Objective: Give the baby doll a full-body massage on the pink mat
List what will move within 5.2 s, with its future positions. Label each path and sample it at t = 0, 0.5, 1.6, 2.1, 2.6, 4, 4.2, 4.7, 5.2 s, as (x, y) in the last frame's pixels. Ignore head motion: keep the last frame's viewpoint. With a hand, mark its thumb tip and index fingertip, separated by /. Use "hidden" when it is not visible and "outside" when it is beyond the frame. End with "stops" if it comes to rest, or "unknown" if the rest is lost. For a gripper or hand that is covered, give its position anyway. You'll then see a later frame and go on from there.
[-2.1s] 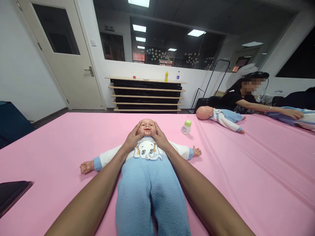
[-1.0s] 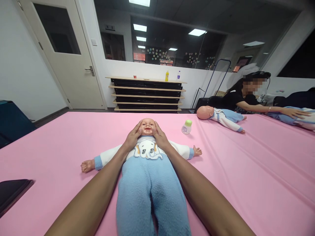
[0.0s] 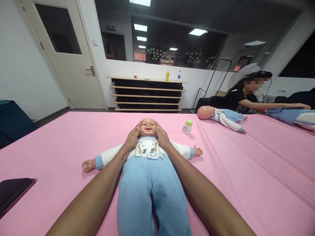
left hand: (142, 127)/(142, 121) (144, 129)/(143, 121) (144, 129)/(142, 121) (140, 127)/(142, 122) (138, 129)/(139, 127) unknown
right hand: (156, 128)/(156, 121) (153, 129)/(156, 121) (153, 129)/(155, 121) (157, 127)/(156, 122) (159, 127)/(159, 122) (172, 141)/(168, 133) (191, 127)/(190, 120) (192, 129)/(191, 119) (192, 131)/(190, 120)

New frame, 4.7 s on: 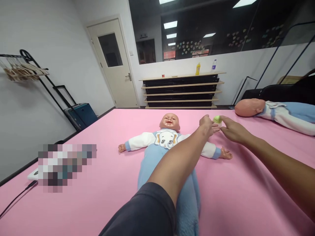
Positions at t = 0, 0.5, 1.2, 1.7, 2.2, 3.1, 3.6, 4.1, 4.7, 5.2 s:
left hand: (209, 116)/(215, 122) (207, 117)/(215, 120) (191, 99)/(209, 103) (155, 111)/(175, 101) (167, 140)/(182, 132) (167, 143)/(171, 136) (166, 143)/(173, 142) (167, 144)/(174, 137) (160, 144)/(164, 145) (168, 149)/(176, 144)
right hand: (221, 127)/(220, 115) (220, 129)/(218, 116) (194, 130)/(199, 114) (150, 144)/(165, 109) (176, 136)/(181, 119) (159, 147)/(158, 132) (168, 144)/(175, 134) (164, 153)/(161, 134) (162, 151)/(164, 135) (169, 150)/(177, 136)

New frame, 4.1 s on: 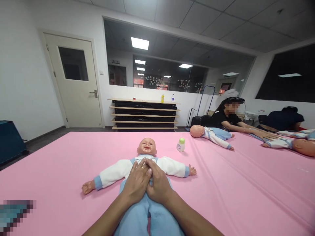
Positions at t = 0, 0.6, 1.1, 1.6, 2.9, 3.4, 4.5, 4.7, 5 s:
left hand: (151, 171)/(155, 162) (144, 172)/(147, 173) (152, 176)/(157, 169) (141, 167)/(142, 162) (138, 169)/(139, 162) (146, 175)/(151, 170) (150, 175)/(156, 173) (151, 175)/(155, 166) (148, 172)/(147, 162)
right hand: (148, 181)/(145, 161) (144, 179)/(145, 161) (150, 177)/(157, 160) (143, 183)/(138, 177) (139, 188)/(135, 174) (141, 183)/(154, 158) (148, 177)/(154, 159) (150, 178)/(156, 162) (149, 178)/(151, 164)

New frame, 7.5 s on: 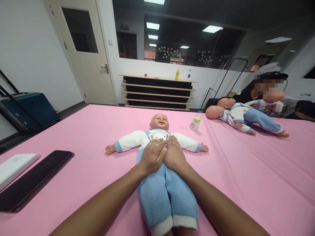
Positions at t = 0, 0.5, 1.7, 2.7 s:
left hand: (166, 148)/(171, 146) (157, 139)/(160, 136) (206, 147)/(204, 147) (108, 150)/(106, 148)
right hand: (165, 148)/(169, 136) (158, 151)/(169, 139) (208, 148)/(206, 149) (207, 153)/(201, 147)

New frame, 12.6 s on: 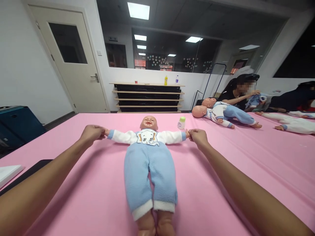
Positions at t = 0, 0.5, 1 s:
left hand: (109, 131)/(107, 131) (137, 124)/(134, 123) (134, 121)/(132, 120)
right hand: (188, 132)/(188, 134) (165, 123)/(166, 122) (168, 122)/(168, 123)

